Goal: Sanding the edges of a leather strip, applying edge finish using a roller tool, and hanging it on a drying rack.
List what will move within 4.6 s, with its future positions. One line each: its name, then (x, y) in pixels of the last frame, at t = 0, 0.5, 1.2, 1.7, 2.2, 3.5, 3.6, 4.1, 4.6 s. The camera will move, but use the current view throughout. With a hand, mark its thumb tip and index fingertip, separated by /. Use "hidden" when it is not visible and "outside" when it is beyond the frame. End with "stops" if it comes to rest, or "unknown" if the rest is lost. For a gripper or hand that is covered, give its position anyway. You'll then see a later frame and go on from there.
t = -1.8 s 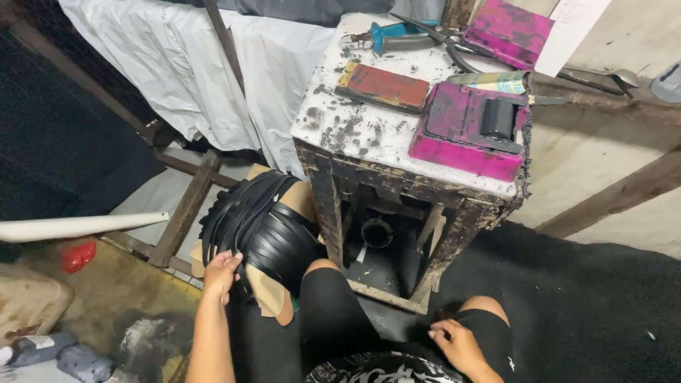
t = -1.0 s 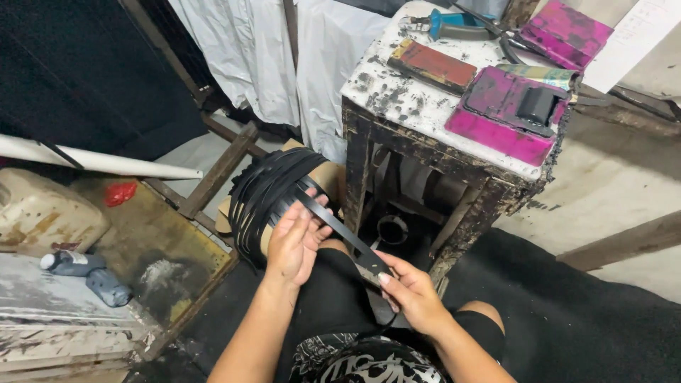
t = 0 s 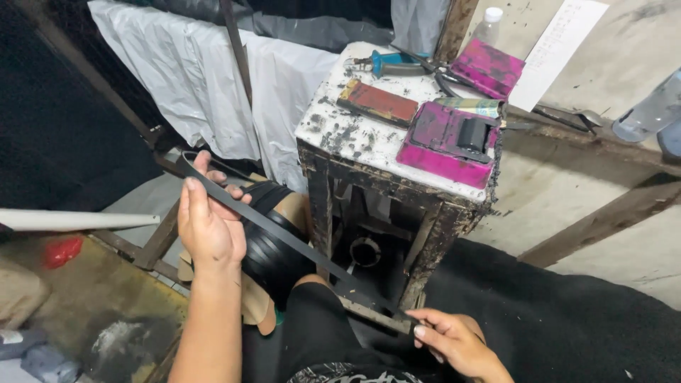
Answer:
black leather strip: (253, 216) (317, 72) (315, 115) (314, 83) (314, 138) (356, 147) (359, 162) (337, 203) (349, 204)
reddish-brown sanding block: (379, 103) (379, 103) (379, 103) (379, 103) (379, 103) (379, 103) (379, 103) (381, 98) (491, 16)
left hand: (188, 178)/(203, 155) (323, 73)/(310, 39) (331, 52)/(330, 64) outside (349, 55)/(340, 51) (319, 318)/(332, 299) (323, 330)/(333, 305) (329, 321)/(330, 292) (353, 319)/(346, 283)
right hand: (418, 329)/(405, 315) (399, 360)/(383, 357) outside/(374, 382) (379, 376)/(359, 362) unknown

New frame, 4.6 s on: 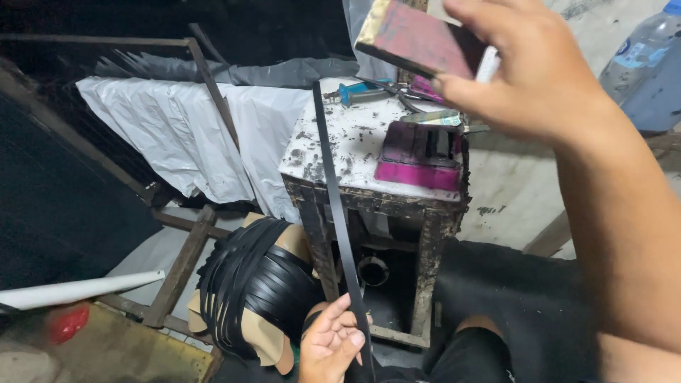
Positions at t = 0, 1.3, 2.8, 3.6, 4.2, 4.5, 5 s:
black leather strip: (339, 223) (344, 239) (320, 198) (379, 207) (374, 226) (369, 220) (364, 217)
reddish-brown sanding block: (420, 43) (418, 263) (278, 11) (363, 23) (387, 325) (383, 345) (376, 316)
left hand: (360, 333)/(349, 299) (340, 364)/(345, 320) (331, 303)/(327, 269) (360, 335)/(369, 297) (350, 369)/(355, 320) (356, 363)/(363, 315) (344, 349)/(348, 304)
right hand: (445, 91)/(449, 14) (444, 276)/(400, 267) (279, 24)/(284, 43) (368, 33)/(383, 39) (406, 353)/(408, 322) (409, 368)/(407, 344) (397, 356)/(388, 329)

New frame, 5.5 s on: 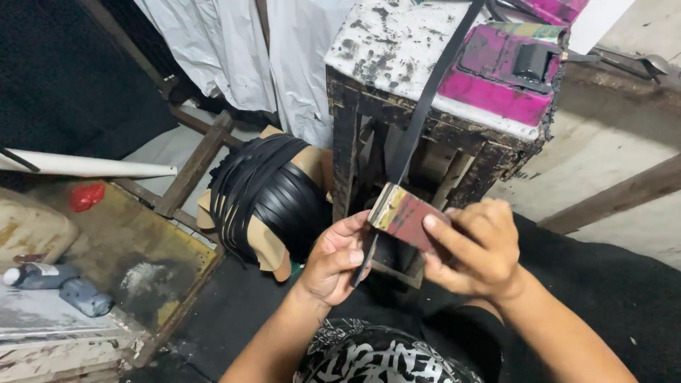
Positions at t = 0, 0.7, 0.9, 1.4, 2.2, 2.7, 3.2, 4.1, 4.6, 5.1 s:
black leather strip: (414, 128) (419, 118) (420, 119) (412, 122) (410, 127) (412, 123) (408, 136) (406, 148) (405, 151) (400, 155)
reddish-brown sanding block: (411, 220) (388, 259) (381, 273) (389, 269) (387, 287) (389, 284) (420, 226) (408, 250) (406, 241) (388, 291)
left hand: (360, 254)/(374, 216) (359, 262)/(374, 225) (356, 267)/(377, 229) (366, 248)/(371, 231) (359, 266)/(378, 230) (359, 272)/(378, 233) (360, 275)/(375, 232) (358, 273)/(372, 244) (360, 273)/(375, 228) (359, 277)/(372, 235)
right hand: (422, 264)/(421, 235) (418, 276)/(412, 251) (418, 279)/(412, 250) (404, 288)/(387, 261) (403, 291)/(383, 260) (402, 283)/(390, 250) (420, 259)/(412, 218) (417, 274)/(405, 233) (404, 274)/(397, 236) (403, 297)/(384, 264)

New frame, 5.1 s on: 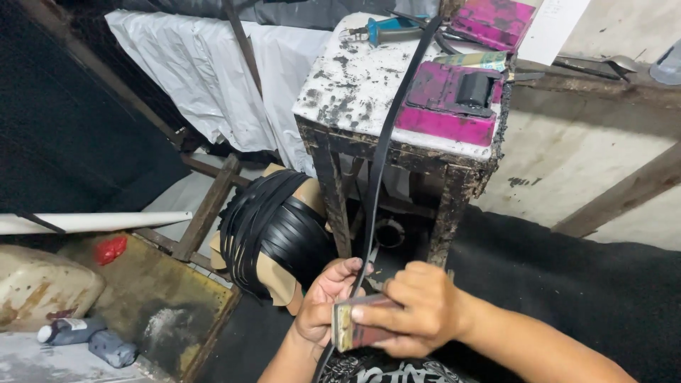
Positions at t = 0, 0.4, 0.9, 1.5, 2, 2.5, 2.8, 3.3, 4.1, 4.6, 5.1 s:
black leather strip: (373, 186) (378, 187) (375, 191) (373, 192) (375, 193) (373, 197) (372, 200) (372, 199) (375, 198) (372, 206) (374, 207)
reddish-brown sanding block: (365, 322) (391, 245) (362, 327) (365, 319) (376, 285) (379, 259) (378, 258) (359, 326) (385, 247) (370, 294) (363, 314)
left hand: (347, 309)/(357, 265) (340, 314)/(360, 272) (345, 295)/(358, 254) (345, 306)/(357, 266) (341, 302)/(355, 277) (342, 303)/(356, 257) (339, 307)/(355, 261) (339, 310)/(355, 266) (350, 297)/(359, 252) (346, 305)/(358, 260) (344, 310)/(359, 266)
right hand: (380, 326)/(359, 296) (391, 283)/(379, 245) (376, 329)/(355, 299) (381, 322)/(359, 294) (388, 302)/(370, 264) (379, 294)/(367, 257) (380, 295)/(369, 257) (378, 335)/(357, 300) (384, 287)/(377, 246) (382, 313)/(366, 277) (377, 320)/(363, 284)

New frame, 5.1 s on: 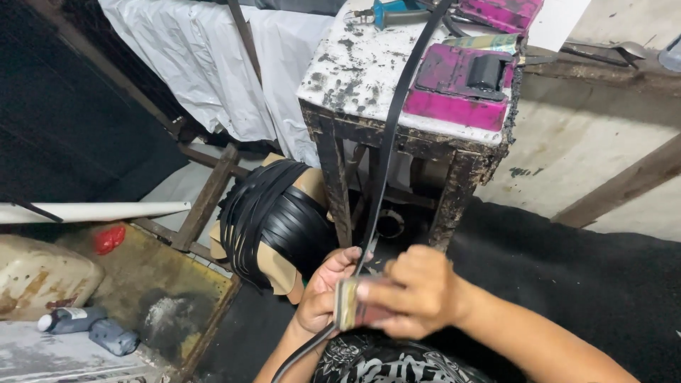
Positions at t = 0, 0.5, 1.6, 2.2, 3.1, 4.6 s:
reddish-brown sanding block: (367, 303) (388, 247) (367, 308) (366, 312) (373, 291) (394, 233)
right hand: (381, 310)/(367, 274) (387, 284)/(377, 248) (386, 318)/(364, 283) (383, 319)/(363, 286) (388, 301)/(374, 265) (390, 270)/(385, 229)

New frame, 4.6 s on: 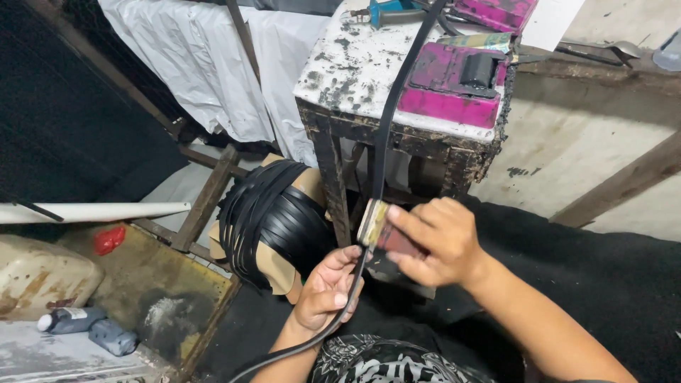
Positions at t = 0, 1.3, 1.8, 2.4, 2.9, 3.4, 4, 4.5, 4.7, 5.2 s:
black leather strip: (378, 189) (374, 196) (370, 199) (372, 199) (374, 196) (373, 196) (373, 197) (379, 182) (372, 202) (373, 193)
reddish-brown sanding block: (392, 230) (384, 255) (365, 291) (364, 302) (387, 247) (365, 299) (361, 301) (396, 216) (363, 302) (388, 228)
left hand: (344, 297)/(359, 251) (344, 292)/(355, 265) (344, 292)/(358, 246) (345, 299)/(358, 256) (344, 285)/(355, 266) (344, 283)/(359, 239) (347, 287)/(359, 247) (347, 289)/(361, 256) (354, 272)/(359, 251) (347, 285)/(360, 244)
right hand: (387, 267)/(382, 226) (387, 279)/(379, 237) (373, 306)/(359, 273) (378, 307)/(358, 276) (388, 276)/(381, 235) (379, 305)/(358, 276) (375, 308)/(358, 277) (392, 249)/(392, 206) (376, 312)/(360, 273) (384, 268)/(379, 228)

